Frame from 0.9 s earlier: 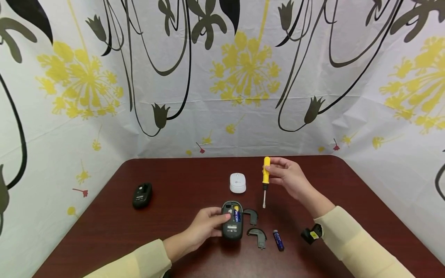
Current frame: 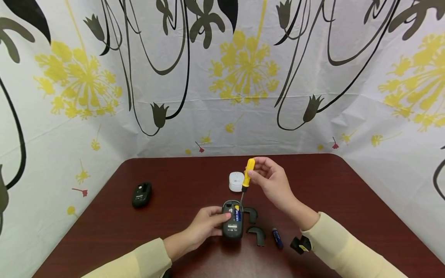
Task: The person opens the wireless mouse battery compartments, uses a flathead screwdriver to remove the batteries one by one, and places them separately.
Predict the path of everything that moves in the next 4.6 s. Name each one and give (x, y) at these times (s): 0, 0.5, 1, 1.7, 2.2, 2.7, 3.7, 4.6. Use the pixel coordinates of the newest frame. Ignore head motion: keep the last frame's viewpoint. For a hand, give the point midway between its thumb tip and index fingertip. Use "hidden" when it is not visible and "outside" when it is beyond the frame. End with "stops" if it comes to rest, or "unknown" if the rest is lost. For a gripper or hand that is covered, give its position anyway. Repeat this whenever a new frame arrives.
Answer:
yellow-handled flathead screwdriver: (245, 184) (242, 185) (238, 190) (239, 190) (242, 186) (244, 188) (243, 192) (242, 198)
right hand: (253, 168) (247, 176) (242, 185) (241, 182) (246, 173) (248, 175) (248, 182) (245, 187)

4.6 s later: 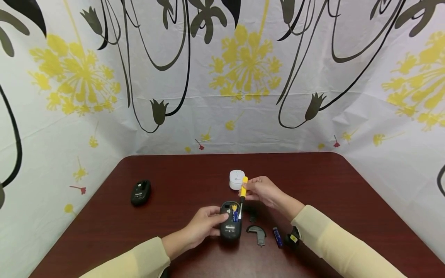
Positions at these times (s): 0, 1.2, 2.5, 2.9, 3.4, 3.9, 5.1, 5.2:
yellow-handled flathead screwdriver: (243, 197) (258, 180) (291, 177) (293, 182) (294, 184) stops
right hand: (246, 186) (262, 166) (295, 164) (295, 170) (295, 174) (295, 177) stops

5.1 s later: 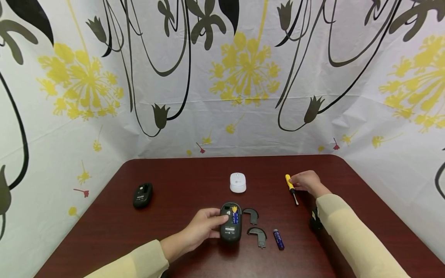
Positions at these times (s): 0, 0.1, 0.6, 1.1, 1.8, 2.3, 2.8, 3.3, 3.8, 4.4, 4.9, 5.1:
blue and yellow battery: (235, 215) (235, 215) (235, 215) (235, 215) (236, 215) (236, 216) (238, 219) (238, 221) (238, 222) (238, 220) (244, 203) (249, 199)
left hand: (233, 216) (233, 216) (233, 216) (233, 216) (233, 216) (235, 218) (236, 221) stops
right hand: (295, 181) (295, 181) (296, 179) (287, 173) (262, 186) (247, 201) (243, 210) (241, 215) (242, 217) (242, 213) (248, 197) (252, 193)

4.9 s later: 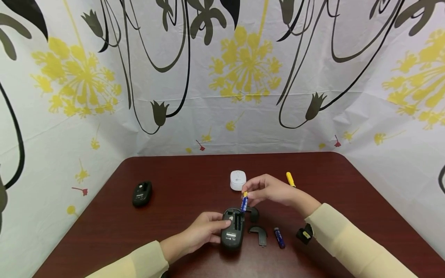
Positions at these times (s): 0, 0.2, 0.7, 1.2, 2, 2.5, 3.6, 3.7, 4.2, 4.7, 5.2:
black wireless mouse: (232, 229) (231, 228) (231, 227) (228, 226) (213, 211) (213, 218) (219, 226) stops
blue and yellow battery: (245, 202) (250, 198) (263, 194) (266, 200) (268, 210) stops
left hand: (236, 223) (235, 223) (234, 223) (231, 220) (216, 206) (216, 213) (222, 222) (221, 223) (219, 224) (218, 224) (217, 202)
right hand: (249, 196) (253, 192) (264, 186) (268, 193) (270, 206) (269, 208) (268, 209) (267, 209) (269, 208) (269, 209) (268, 196)

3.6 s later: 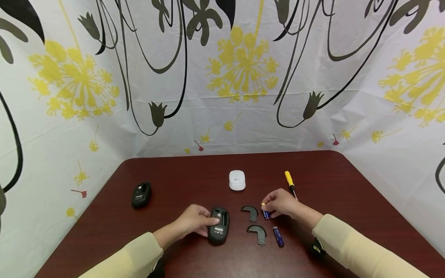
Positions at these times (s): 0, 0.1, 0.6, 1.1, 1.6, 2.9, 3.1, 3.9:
left hand: (220, 222) (220, 222) (218, 224) (217, 224) (216, 202) (234, 182) stops
right hand: (266, 208) (266, 208) (268, 207) (267, 208) (266, 195) (248, 183) stops

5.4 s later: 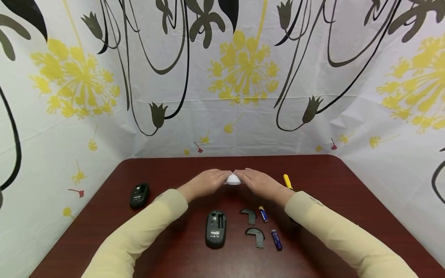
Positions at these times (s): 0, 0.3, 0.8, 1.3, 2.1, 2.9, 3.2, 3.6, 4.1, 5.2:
white wireless mouse: (233, 179) (233, 176) (235, 178) (236, 183) (236, 198) (236, 207) (236, 210) (236, 209) (235, 212) (234, 213)
white battery cover: hidden hidden hidden (238, 173) (237, 183) (238, 193) (239, 194) (238, 193) (242, 183) (248, 190)
left hand: (233, 179) (232, 177) (235, 174) (235, 174) (235, 188) (238, 199) (239, 201) (239, 201) (237, 203) (236, 206)
right hand: (244, 180) (244, 177) (244, 173) (245, 172) (246, 186) (242, 192) (240, 197) (240, 196) (245, 182) (255, 189)

